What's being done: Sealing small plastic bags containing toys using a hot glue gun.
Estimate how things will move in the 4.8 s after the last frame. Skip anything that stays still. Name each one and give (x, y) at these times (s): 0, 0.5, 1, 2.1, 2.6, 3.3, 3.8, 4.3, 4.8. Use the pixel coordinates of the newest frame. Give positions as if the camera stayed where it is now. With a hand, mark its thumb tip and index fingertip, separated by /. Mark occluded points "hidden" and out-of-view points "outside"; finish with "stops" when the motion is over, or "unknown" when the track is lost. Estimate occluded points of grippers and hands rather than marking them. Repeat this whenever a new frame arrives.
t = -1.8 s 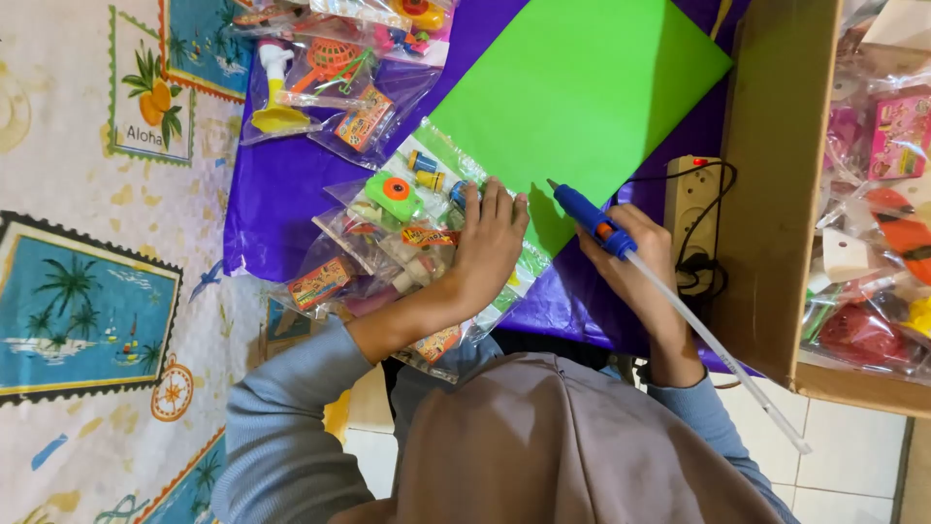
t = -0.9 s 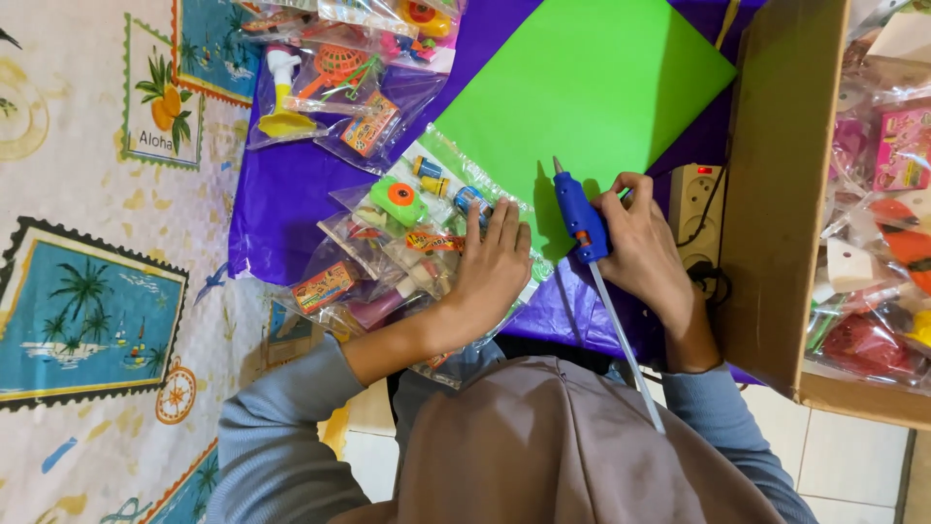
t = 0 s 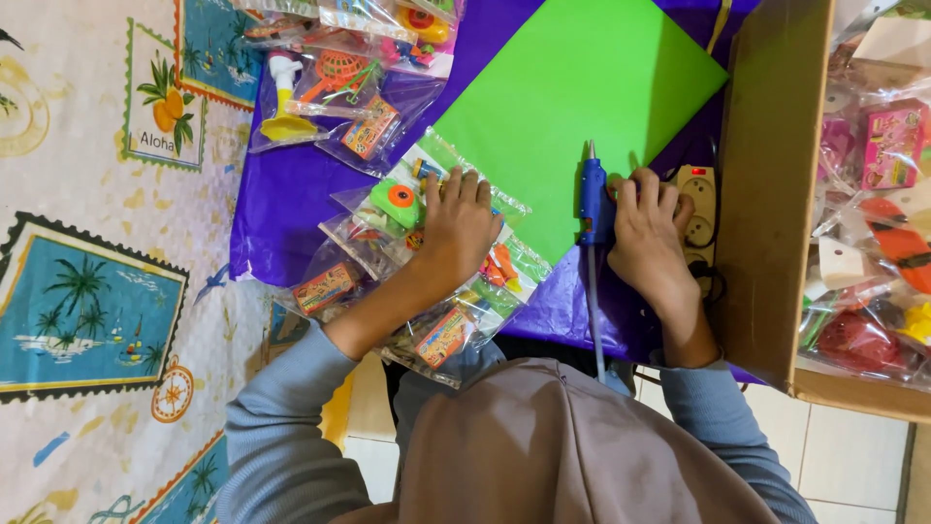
left hand: (501, 214)/(484, 186) (486, 210)/(483, 191) (486, 202)/(483, 183) (490, 197)/(485, 188) (475, 192)/(485, 184) (484, 194)/(482, 190) (494, 191)/(479, 195) (470, 146)/(459, 165) (540, 329)/(514, 281)
right hand: (636, 240)/(617, 193) (539, 245)/(517, 206) (536, 251)/(519, 207) (531, 247)/(521, 202) (532, 247)/(521, 202) (525, 245)/(515, 198) (531, 251)/(519, 207) (529, 234)/(516, 199) (529, 243)/(520, 216)

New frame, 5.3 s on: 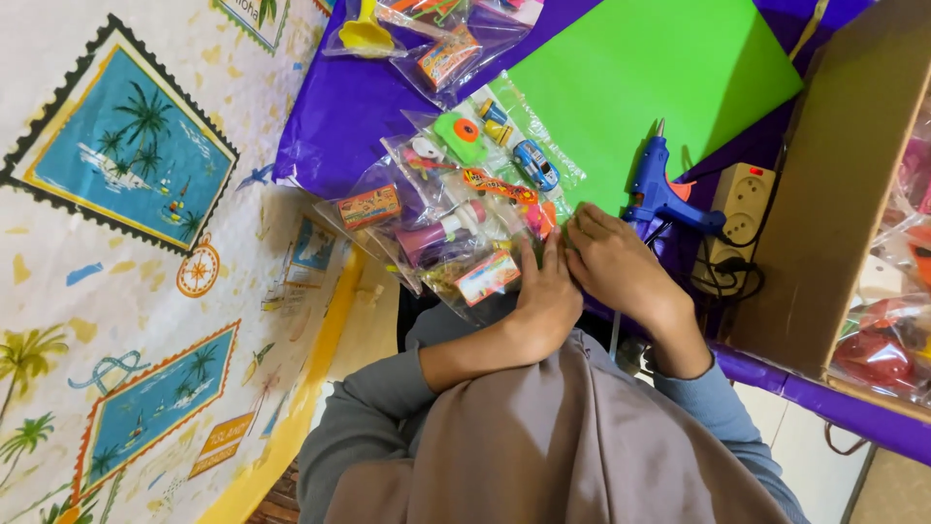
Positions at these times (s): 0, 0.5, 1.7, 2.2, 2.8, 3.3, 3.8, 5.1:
bagged pink toy trumpet: hidden hidden outside outside outside (903, 250) (897, 224) outside
left hand: (578, 299)/(565, 264) (577, 305)/(568, 259) (736, 323)/(783, 273) (781, 385)/(858, 311) (745, 324)/(866, 332) (761, 310)/(868, 336) (760, 307)/(868, 333) (739, 378)/(760, 326)
right hand: (566, 250)/(569, 225) (574, 258)/(568, 229) (807, 336)/(840, 276) (880, 376)/outside (892, 313)/(899, 267) (814, 313)/(816, 297) (832, 292)/(838, 272) (920, 375)/outside

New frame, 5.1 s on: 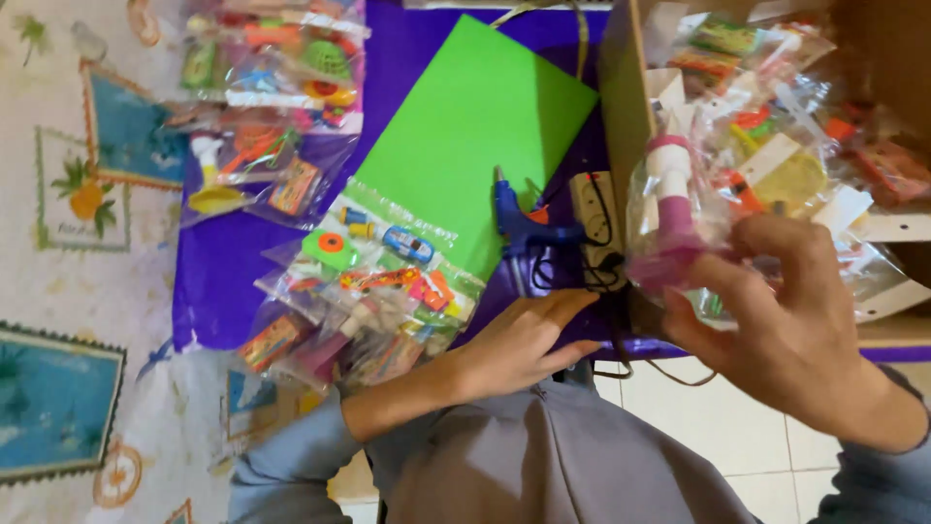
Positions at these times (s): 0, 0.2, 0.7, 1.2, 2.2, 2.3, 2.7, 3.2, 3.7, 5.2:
bagged pink toy trumpet: (672, 204) (614, 259) (477, 267) (661, 195) (711, 158) stops
bagged green toy trumpet: (713, 303) (713, 303) (713, 303) (702, 300) (685, 297) (684, 300) (761, 285) (596, 264) (445, 294) (407, 328)
left hand: (590, 345)/(591, 293) (553, 350)/(569, 306) (479, 313)/(474, 247) (551, 344)/(566, 294) (630, 363)/(690, 327) (643, 356)/(707, 331) (663, 343)/(676, 275) (543, 271)/(560, 205) (455, 355)/(437, 271) (432, 357)/(395, 323)
right hand: (688, 281)/(693, 258) (623, 341)/(633, 337) (509, 320)/(500, 336) (663, 267)/(644, 262) (728, 307)/(728, 308) (723, 311)/(727, 309) (798, 322)/(802, 299) (659, 328)/(653, 279) (518, 290)/(539, 240) (456, 280)/(435, 269)

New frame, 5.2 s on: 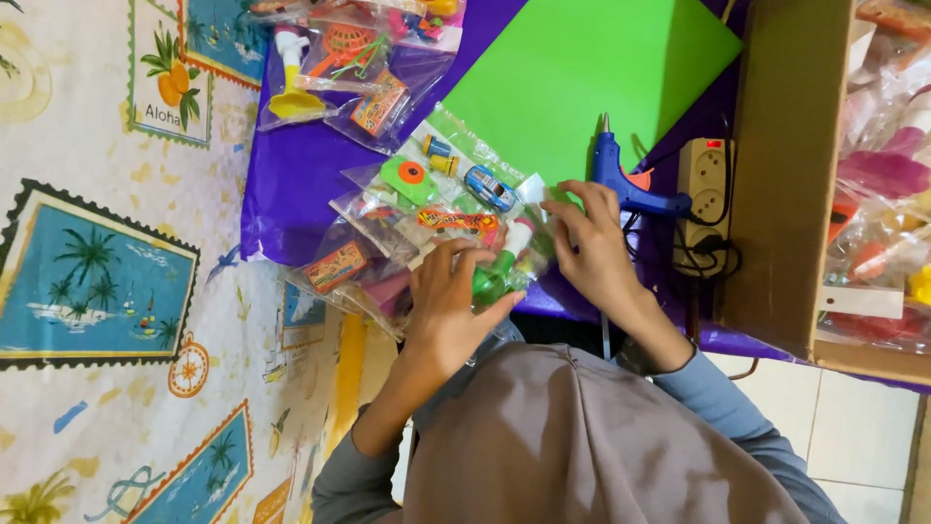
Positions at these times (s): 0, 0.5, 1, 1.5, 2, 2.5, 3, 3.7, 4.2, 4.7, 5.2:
blue hot glue gun: (612, 175) (612, 175) (612, 175) (622, 165) (630, 146) (613, 195) (588, 203) (586, 206) (583, 203) stops
bagged green toy trumpet: (502, 265) (507, 259) (524, 249) (505, 251) (430, 222) (483, 270) (518, 313) (526, 313) (523, 306) stops
left hand: (521, 301)/(493, 257) (563, 253)/(532, 217) (554, 256)/(534, 219) (503, 238)/(522, 204) (420, 205)/(431, 165) (483, 241)/(507, 212) (528, 280)/(552, 252) (532, 285)/(549, 264) (530, 280)/(540, 241) stops
right hand: (561, 224)/(544, 207) (539, 240)/(529, 213) (653, 220)/(640, 164) (637, 206)/(643, 162) (621, 175)/(612, 191) (610, 217)/(604, 213) (572, 223)/(593, 221) (571, 223)/(595, 222) (568, 220)/(590, 221) stops

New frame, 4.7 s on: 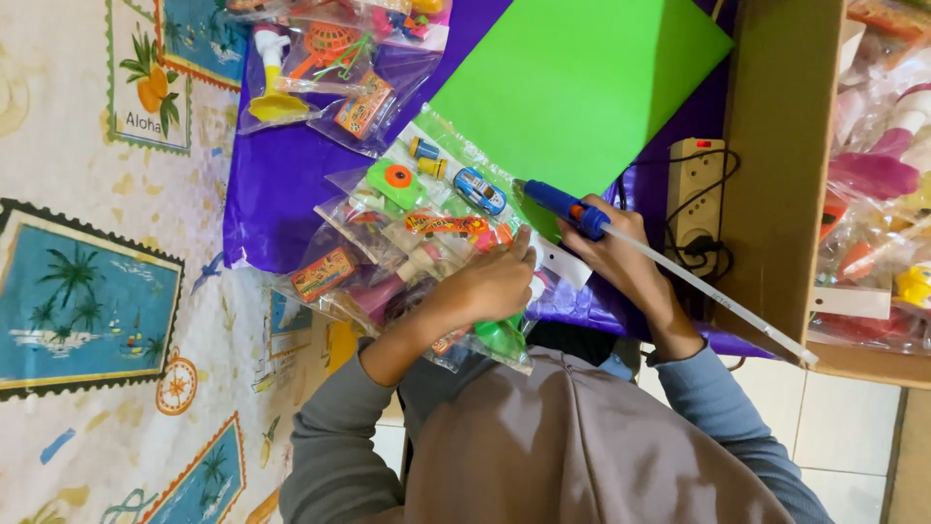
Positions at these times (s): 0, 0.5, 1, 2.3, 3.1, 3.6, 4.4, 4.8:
right hand: (557, 223)/(578, 224) (558, 225)/(578, 222) (556, 227)/(581, 226) (557, 232)/(589, 227) (561, 235)/(591, 232) (566, 236)/(594, 235) (556, 227)/(585, 225) (559, 227)/(588, 225)

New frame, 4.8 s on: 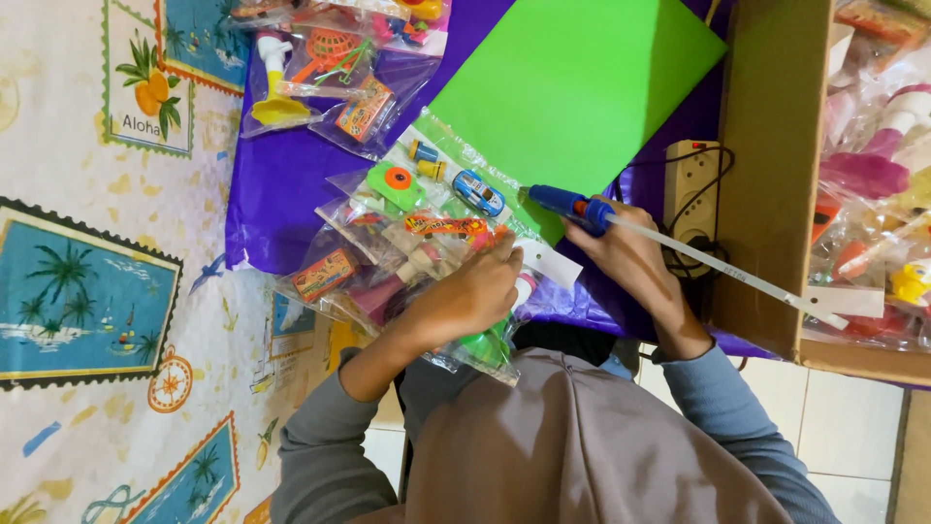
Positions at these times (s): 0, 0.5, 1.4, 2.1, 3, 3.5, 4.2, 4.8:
blue hot glue gun: (575, 207) (581, 211) (593, 195) (583, 196) (580, 194) (574, 193) (583, 190) (596, 186)
bagged green toy trumpet: (499, 319) (496, 311) (504, 262) (500, 253) (501, 261) (500, 262) (500, 257) (506, 256)
left hand: (511, 285)/(517, 252) (510, 276)/(515, 243) (516, 231)/(519, 199) (531, 225)/(514, 207) (524, 229)/(510, 204) (518, 231)/(502, 208) (541, 223)/(525, 197) (527, 230)/(523, 205)
right hand: (557, 228)/(586, 226) (562, 233)/(591, 231) (570, 220)/(577, 213) (575, 218)/(583, 218) (570, 215)/(579, 214) (569, 215)/(575, 211) (572, 209)/(580, 210) (574, 197)/(574, 196)

